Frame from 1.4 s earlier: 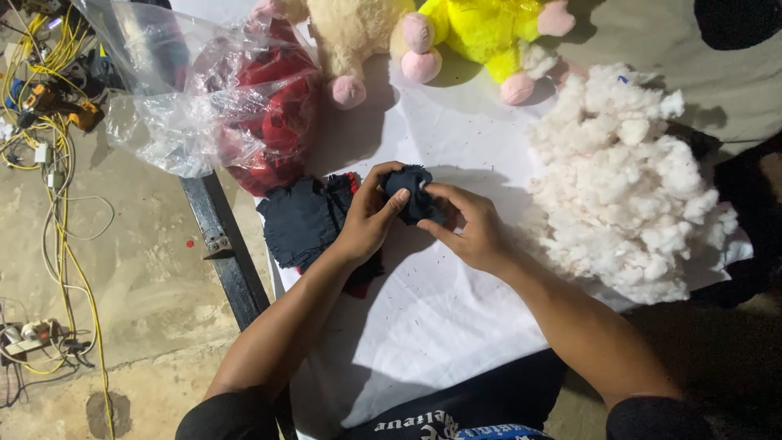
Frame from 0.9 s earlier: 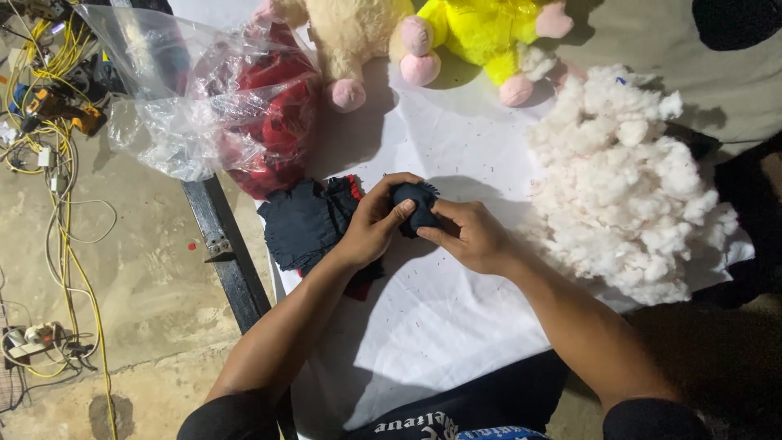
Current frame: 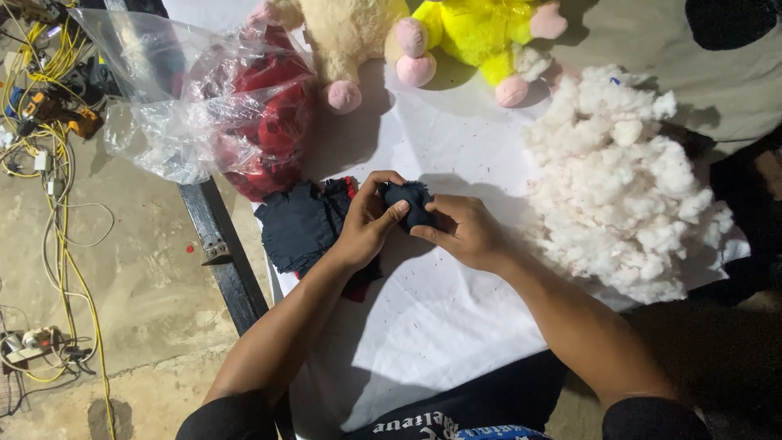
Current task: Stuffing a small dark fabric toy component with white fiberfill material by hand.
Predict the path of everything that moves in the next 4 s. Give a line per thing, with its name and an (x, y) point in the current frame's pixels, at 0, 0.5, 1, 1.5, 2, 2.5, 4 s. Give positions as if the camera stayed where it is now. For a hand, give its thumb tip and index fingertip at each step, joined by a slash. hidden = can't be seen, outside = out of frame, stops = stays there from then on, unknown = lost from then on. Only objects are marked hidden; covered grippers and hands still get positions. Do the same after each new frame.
right hand: (415, 225)/(429, 221) (418, 217)/(430, 194) (423, 212)/(439, 222) (416, 230)/(432, 222) (419, 226)/(432, 213) (420, 235)/(435, 218) (427, 217)/(427, 221)

